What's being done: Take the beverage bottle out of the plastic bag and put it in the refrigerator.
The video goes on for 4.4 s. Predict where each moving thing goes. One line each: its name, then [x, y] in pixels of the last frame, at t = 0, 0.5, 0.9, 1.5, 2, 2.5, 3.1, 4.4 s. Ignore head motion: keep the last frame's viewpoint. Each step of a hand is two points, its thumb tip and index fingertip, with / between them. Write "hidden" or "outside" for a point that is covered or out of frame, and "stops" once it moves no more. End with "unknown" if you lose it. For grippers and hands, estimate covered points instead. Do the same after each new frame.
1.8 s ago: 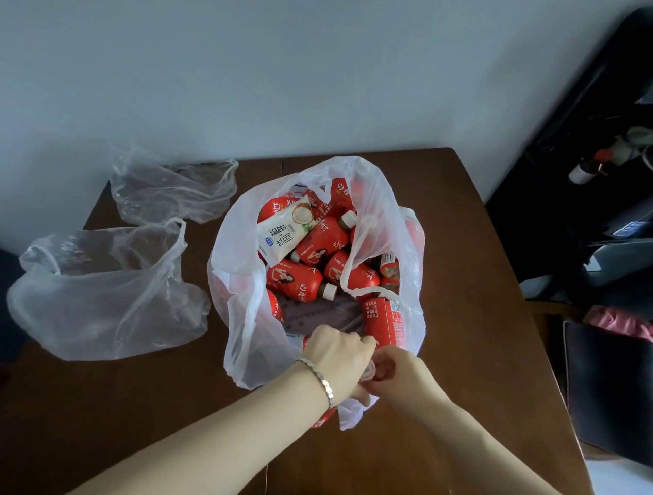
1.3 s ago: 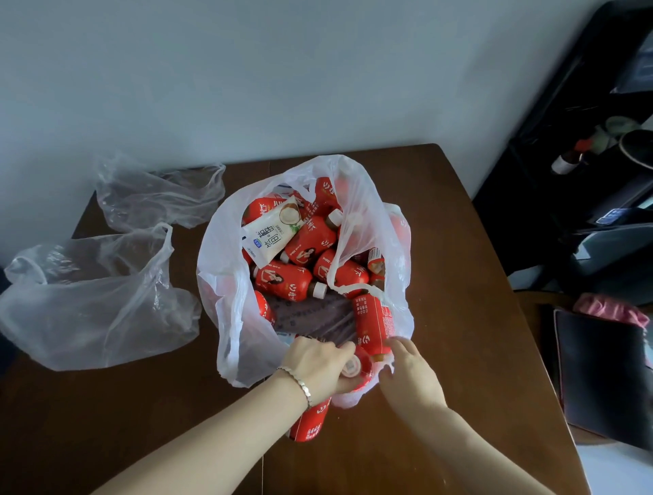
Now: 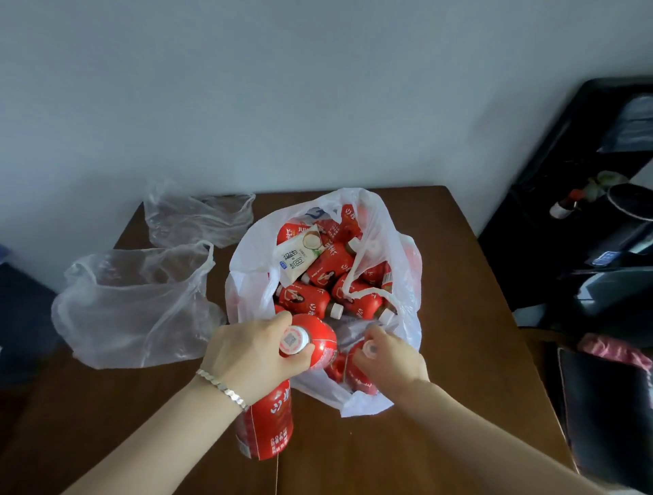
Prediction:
red juice bottle with white cap: [264, 416] [320, 438] hidden hidden hidden hidden hidden hidden
red juice bottle with white cap: [312, 341] [433, 448] hidden hidden hidden hidden hidden hidden
red juice bottle with white cap: [362, 367] [516, 474] hidden hidden hidden hidden hidden hidden
left hand: [321, 336]/[300, 305] [461, 443]/[442, 370] unknown
right hand: [353, 344]/[357, 332] [517, 426]/[548, 443] unknown

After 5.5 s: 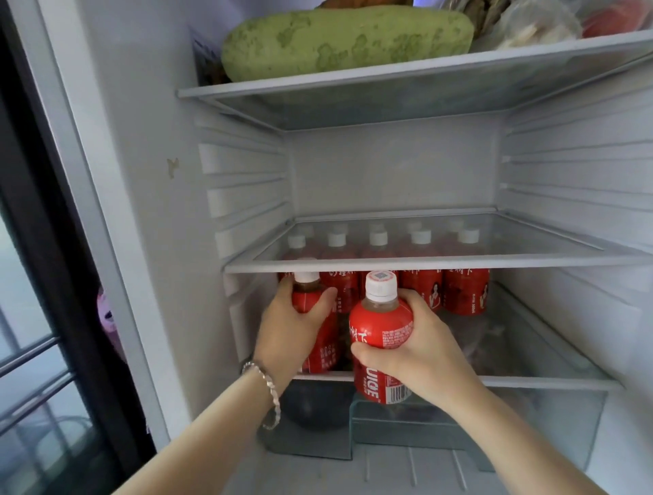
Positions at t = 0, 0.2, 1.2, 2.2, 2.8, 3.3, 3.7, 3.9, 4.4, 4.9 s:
red juice bottle with white cap: [314, 327] [300, 309] [288, 297] [287, 310] hidden hidden hidden hidden hidden hidden
red juice bottle with white cap: [382, 345] [382, 344] [347, 302] [337, 305] hidden hidden hidden hidden hidden hidden
left hand: [331, 283]/[315, 273] [310, 297]/[276, 283] [294, 342]/[298, 284] [271, 438]/[274, 416] unknown
right hand: [344, 349]/[376, 290] [343, 351]/[374, 300] [320, 296]/[354, 263] [294, 391]/[291, 401] unknown

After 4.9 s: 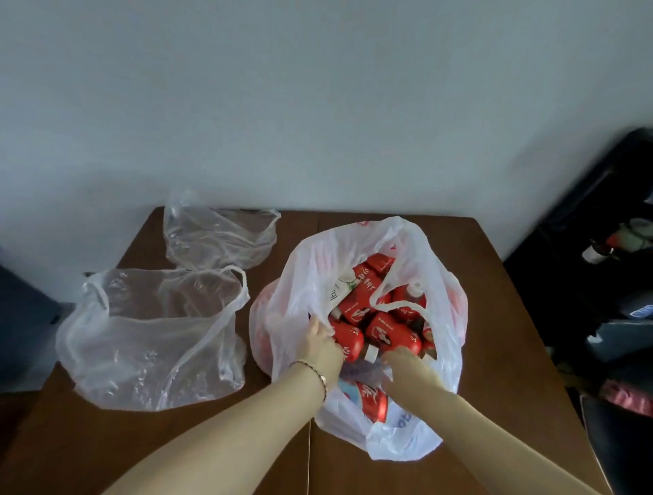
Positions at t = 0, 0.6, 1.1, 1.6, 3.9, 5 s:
red juice bottle with white cap: hidden [311, 359] [365, 353] [347, 397] [324, 392] [326, 384]
red juice bottle with white cap: [347, 340] [339, 343] [405, 370] [372, 388] [362, 336] [356, 323]
red juice bottle with white cap: [408, 303] [408, 303] [408, 303] [408, 303] [408, 303] [386, 289]
left hand: [332, 360]/[330, 343] [306, 389]/[295, 362] [377, 365]/[359, 328] [368, 395]/[352, 371] [368, 346]/[352, 319] [370, 320]/[348, 296]
right hand: [377, 371]/[377, 358] [354, 361]/[364, 347] [388, 382]/[408, 367] [362, 401]/[375, 381] [433, 278]/[437, 287] [375, 294]/[384, 277]

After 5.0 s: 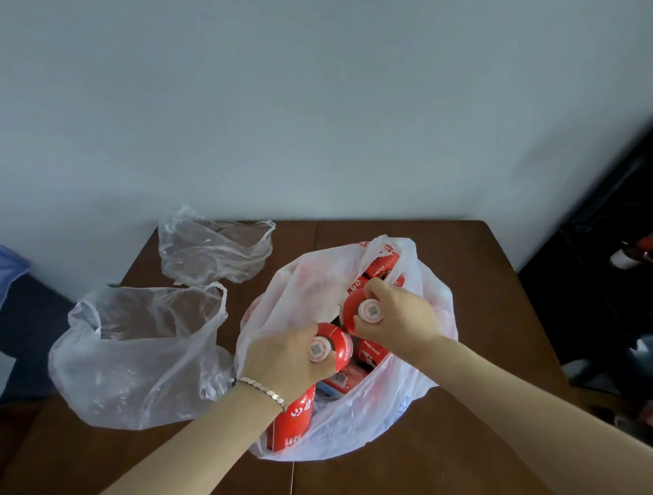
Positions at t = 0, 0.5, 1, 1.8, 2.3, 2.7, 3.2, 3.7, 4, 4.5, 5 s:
red juice bottle with white cap: [291, 416] outside hidden hidden hidden hidden hidden hidden hidden hidden hidden
red juice bottle with white cap: [330, 348] [361, 432] hidden hidden hidden hidden hidden hidden hidden hidden hidden
red juice bottle with white cap: [361, 311] outside hidden hidden hidden hidden hidden hidden hidden hidden hidden
left hand: [342, 345]/[323, 318] [400, 438]/[374, 372] unknown
right hand: [349, 317]/[361, 297] [447, 461]/[473, 436] unknown

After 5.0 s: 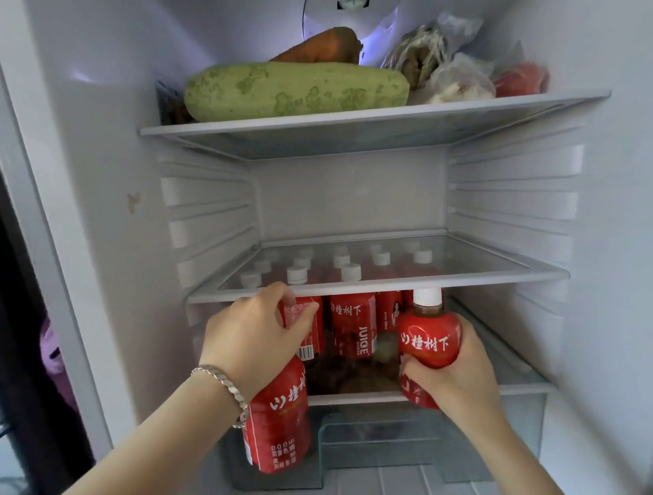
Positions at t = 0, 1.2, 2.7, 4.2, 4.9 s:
red juice bottle with white cap: [276, 410] [398, 318] [392, 318] hidden hidden
red juice bottle with white cap: [428, 352] [462, 341] [438, 315] hidden hidden
left hand: [317, 296]/[299, 299] [419, 307]/[403, 303] [363, 374]/[376, 345] unknown
right hand: [395, 364]/[427, 311] [419, 344]/[469, 297] [406, 375]/[404, 363] unknown

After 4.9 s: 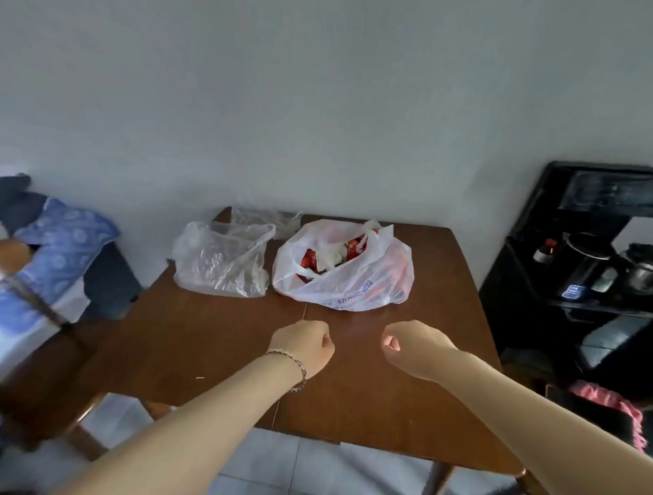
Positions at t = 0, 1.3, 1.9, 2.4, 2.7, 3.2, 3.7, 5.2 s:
white plastic shopping bag: [344, 265] [353, 263] [353, 280] [363, 282] [360, 280] [359, 274] stops
red juice bottle with white cap: hidden [370, 225] [370, 225] [370, 225] [370, 225] [370, 225] [382, 239] [341, 217]
red juice bottle with white cap: hidden [384, 218] [384, 218] [384, 218] [384, 218] [384, 218] [384, 218] [362, 220]
left hand: [328, 333]/[331, 341] [307, 282]/[306, 286] [328, 281]/[326, 276] [305, 248]/[304, 237] [314, 275]/[323, 258] [362, 302]/[363, 308] [387, 260]/[389, 250] [359, 241]/[343, 246]
right hand: [386, 341]/[380, 346] [396, 297]/[398, 292] [381, 285]/[370, 264] [433, 269]/[441, 278] [430, 287]/[434, 288] [387, 263]/[385, 262] [424, 253]/[419, 251] [362, 292]/[366, 266]

